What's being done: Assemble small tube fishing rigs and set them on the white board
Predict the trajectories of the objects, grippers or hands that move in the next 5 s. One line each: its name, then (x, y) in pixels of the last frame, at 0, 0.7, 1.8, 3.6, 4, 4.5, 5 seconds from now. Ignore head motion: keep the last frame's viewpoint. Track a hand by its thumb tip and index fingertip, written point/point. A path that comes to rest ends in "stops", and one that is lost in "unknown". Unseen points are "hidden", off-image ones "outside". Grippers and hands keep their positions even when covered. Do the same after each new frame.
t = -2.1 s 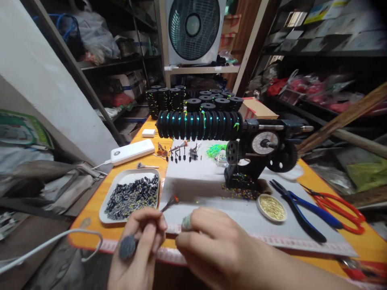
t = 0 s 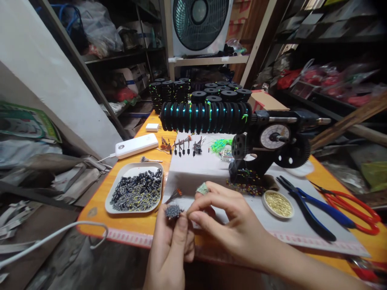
bundle of grey rubber stoppers: (172, 212) (161, 226) (155, 233) hidden (98, 228) (167, 195) (164, 231)
orange-tipped bundle of rig parts: (175, 194) (175, 194) (175, 194) (175, 194) (175, 194) (177, 193) (185, 212)
left hand: (186, 211)/(180, 211) (170, 217)/(168, 232) (171, 223)/(174, 233) unknown
right hand: (194, 209)/(191, 220) (195, 207)/(197, 218) (195, 227)/(190, 230) (205, 242)/(207, 254) (218, 223)/(219, 240) (200, 213)/(190, 215) (201, 212)/(189, 213)

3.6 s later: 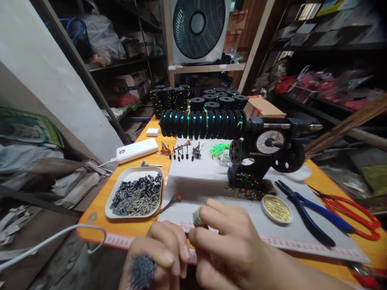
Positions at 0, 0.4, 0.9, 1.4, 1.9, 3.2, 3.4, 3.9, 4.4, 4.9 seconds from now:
bundle of grey rubber stoppers: hidden (98, 232) (166, 200) (162, 236) (158, 231) (156, 231) (155, 232) (158, 232) (128, 242) (151, 216)
orange-tipped bundle of rig parts: (174, 200) (174, 200) (176, 197) (183, 216) (170, 218) (169, 221) (168, 222) (170, 222) (140, 222) (175, 214)
right hand: (202, 246)/(205, 258) (215, 227)/(216, 244) (198, 218)/(188, 219) (199, 216)/(187, 217) (196, 217)/(186, 222) (193, 227)/(185, 220) (184, 242)/(185, 220) (190, 234)/(183, 223) (205, 220)/(204, 234) (201, 210)/(197, 221)

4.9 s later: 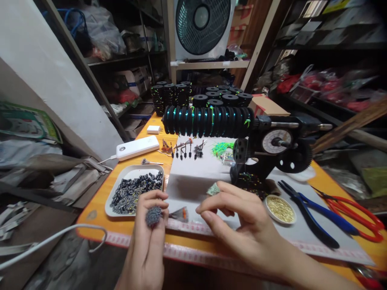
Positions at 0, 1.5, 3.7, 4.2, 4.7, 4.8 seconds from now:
bundle of grey rubber stoppers: (153, 216) (158, 253) hidden hidden (141, 257) (157, 236)
left hand: (163, 211)/(167, 208) (168, 236)/(170, 244) unknown
right hand: (206, 211)/(202, 222) (198, 227)/(191, 239) (200, 250)/(186, 251) (196, 248)/(184, 244) (218, 219)/(207, 231) (210, 223)/(198, 232)

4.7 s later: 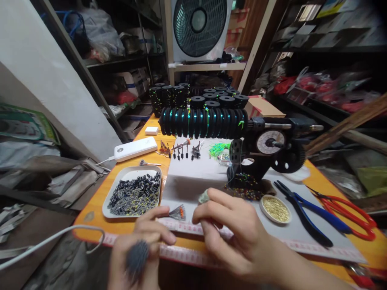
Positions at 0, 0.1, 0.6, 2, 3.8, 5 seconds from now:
bundle of grey rubber stoppers: (137, 258) (153, 237) (180, 230) (139, 233) (164, 245) hidden
left hand: (157, 233)/(161, 244) (168, 228)/(170, 243) (191, 222)/(193, 232) (156, 221)/(161, 239) (174, 235)/(178, 242) unknown
right hand: (213, 219)/(203, 231) (205, 222)/(193, 232) (197, 221)/(187, 228) (194, 233)/(182, 233) (197, 234)/(191, 239) (156, 284)/(152, 269)

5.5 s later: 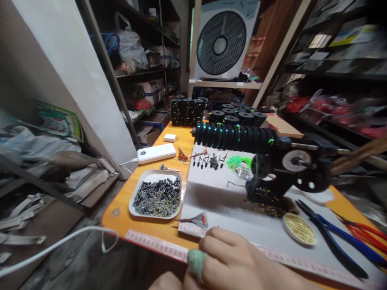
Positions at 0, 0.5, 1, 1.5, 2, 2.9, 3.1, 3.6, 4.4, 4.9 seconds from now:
bundle of grey rubber stoppers: hidden (137, 203) (158, 199) (182, 195) (178, 215) (180, 221) (180, 221) (179, 220) (179, 221) (178, 224)
small black tube: hidden hidden hidden (200, 210) (197, 225) (207, 235) stops
right hand: (192, 278)/(199, 283) (216, 220)/(205, 222) (220, 214)/(210, 221) (230, 217)/(223, 224) (229, 235)/(226, 246) (232, 237)/(239, 247) (233, 236)/(239, 246) (231, 237)/(238, 247) (233, 238)/(239, 248) (229, 229)/(224, 239)

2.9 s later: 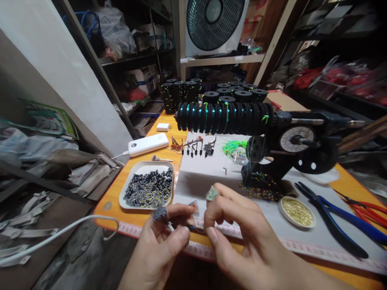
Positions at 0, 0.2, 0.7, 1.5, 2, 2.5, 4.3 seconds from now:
right hand: (215, 229)/(220, 240) (215, 228)/(219, 240) (213, 229)/(219, 240) (216, 230)/(220, 241) (212, 221)/(205, 232) (204, 221)/(199, 232) (188, 245)/(172, 232)

